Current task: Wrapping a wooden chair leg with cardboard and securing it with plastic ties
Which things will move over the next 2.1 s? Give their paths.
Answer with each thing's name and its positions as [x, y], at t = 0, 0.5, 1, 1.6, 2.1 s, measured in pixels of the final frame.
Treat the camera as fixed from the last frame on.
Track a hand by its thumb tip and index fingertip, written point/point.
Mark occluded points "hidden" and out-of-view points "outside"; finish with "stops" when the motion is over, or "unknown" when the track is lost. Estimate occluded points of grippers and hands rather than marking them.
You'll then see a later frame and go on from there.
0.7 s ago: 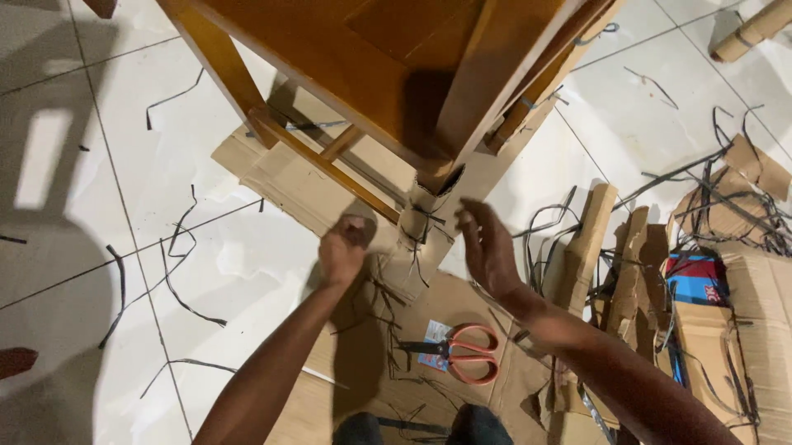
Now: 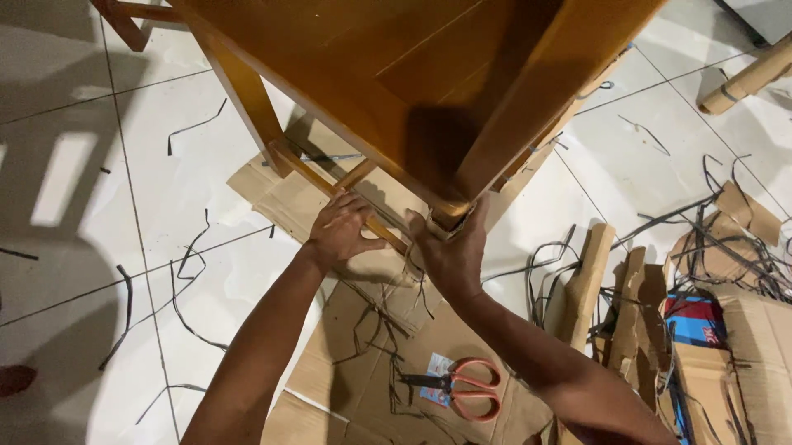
wooden chair: [402, 99] [408, 116] [409, 164] [383, 116] [384, 100]
flat light-brown cardboard sheet: [353, 210] [353, 210] [335, 292] [378, 258] [382, 249]
left hand: [392, 246]/[371, 218] [403, 257]/[376, 232] [428, 300]/[406, 281] [376, 240]/[366, 216] [364, 232]/[368, 211]
right hand: [406, 220]/[456, 186] [437, 243]/[455, 226] [511, 296]/[509, 300] [500, 209]/[506, 214] [510, 177]/[523, 166]

